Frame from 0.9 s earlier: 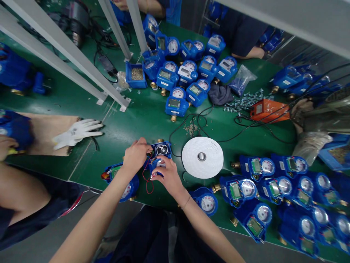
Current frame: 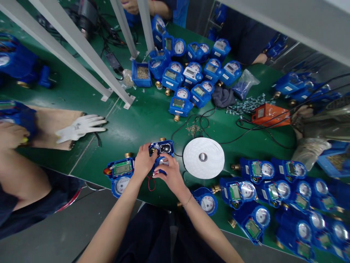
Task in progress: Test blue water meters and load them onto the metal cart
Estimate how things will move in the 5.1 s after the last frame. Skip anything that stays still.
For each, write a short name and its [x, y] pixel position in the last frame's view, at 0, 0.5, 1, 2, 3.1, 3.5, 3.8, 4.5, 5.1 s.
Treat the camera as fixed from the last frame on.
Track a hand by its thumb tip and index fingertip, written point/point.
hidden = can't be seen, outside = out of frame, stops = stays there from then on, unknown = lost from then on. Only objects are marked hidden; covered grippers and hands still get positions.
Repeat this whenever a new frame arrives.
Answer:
blue water meter with open top: [162, 156] [162, 156] [151, 159] stops
white tape roll: [203, 158] [203, 158] [203, 158] [199, 160] [201, 162] [194, 162] [192, 161] [194, 165] [193, 169]
left hand: [156, 150]/[152, 144] [154, 149]/[151, 145] [158, 165]/[160, 155] [169, 174]/[170, 165] [165, 181]/[169, 168] [163, 182]/[166, 181] [164, 183]/[167, 180] [167, 180]/[169, 177] [166, 176]/[167, 172]
right hand: [154, 176]/[155, 172] [154, 176]/[154, 172] [165, 173]/[166, 171] [187, 179]/[192, 161] [187, 183]/[184, 168] [183, 187]/[179, 170] [181, 188]/[176, 172] [178, 188]/[178, 171] [173, 179]/[176, 170]

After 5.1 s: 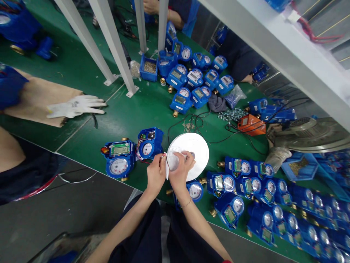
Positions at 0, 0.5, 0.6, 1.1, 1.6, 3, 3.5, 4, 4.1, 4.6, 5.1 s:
blue water meter with open top: [149, 144] [149, 144] [149, 144] [149, 144] [153, 143] [163, 142] stops
white tape roll: [188, 156] [186, 156] [181, 162] [197, 146] stops
left hand: [164, 157]/[165, 155] [156, 147]/[157, 147] [152, 141]/[154, 141] [141, 140]/[143, 138] [135, 135]/[136, 134] [156, 139]/[157, 140] [154, 139]/[156, 142] [157, 138]/[157, 142] [157, 138]/[157, 142] [157, 137]/[156, 142] [155, 137]/[158, 128]
right hand: [170, 161]/[175, 153] [166, 170]/[165, 160] [168, 173]/[165, 161] [179, 154]/[180, 149] [155, 146]/[166, 129] [163, 146]/[158, 142] [165, 147]/[159, 141] stops

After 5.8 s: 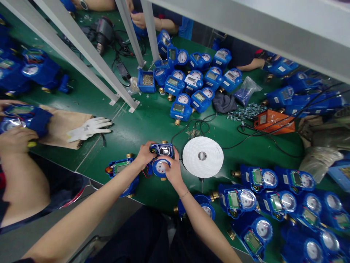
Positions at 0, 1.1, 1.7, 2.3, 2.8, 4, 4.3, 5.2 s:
left hand: [155, 155]/[156, 144] [155, 155]/[156, 145] [142, 169]/[137, 158] [153, 169]/[150, 156] [155, 187]/[150, 184] [161, 142]/[163, 144] [154, 146]/[159, 146] [159, 156]/[154, 145]
right hand: [166, 164]/[159, 158] [165, 164]/[162, 154] [165, 163]/[161, 155] [163, 164]/[167, 147] [166, 164]/[166, 149] [167, 157]/[170, 154] [167, 157]/[170, 153] [169, 153]/[170, 148]

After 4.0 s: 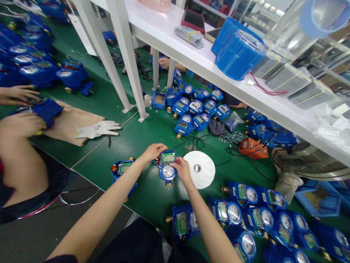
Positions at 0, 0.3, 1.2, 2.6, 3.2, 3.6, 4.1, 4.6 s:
blue water meter with open top: [167, 165] [168, 165] [167, 165] [170, 192] [180, 201] [187, 199] [193, 196] [195, 191]
left hand: [169, 149]/[168, 151] [163, 151]/[165, 152] [165, 160]/[161, 151] [169, 211]/[158, 176] [188, 221]/[167, 182] [192, 219]/[176, 191] [199, 213]/[184, 188] [202, 213]/[183, 183]
right hand: [171, 163]/[173, 161] [171, 162]/[173, 159] [173, 159]/[174, 155] [170, 194]/[181, 172] [175, 200]/[191, 180] [187, 198]/[197, 182] [189, 202]/[203, 183] [197, 201]/[203, 183]

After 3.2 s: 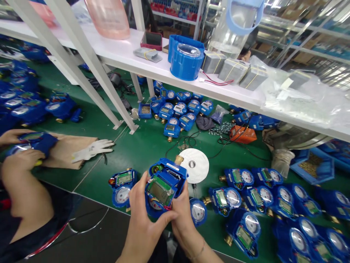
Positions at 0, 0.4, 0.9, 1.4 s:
blue water meter with open top: [165, 189] [170, 187] [176, 183] [178, 179]
left hand: [171, 203]/[147, 174] [175, 200]/[153, 178] [182, 195]/[162, 175] [186, 195]/[162, 173]
right hand: [162, 191]/[177, 172] [171, 186]/[182, 172] [172, 189]/[188, 172] [178, 186]/[189, 173]

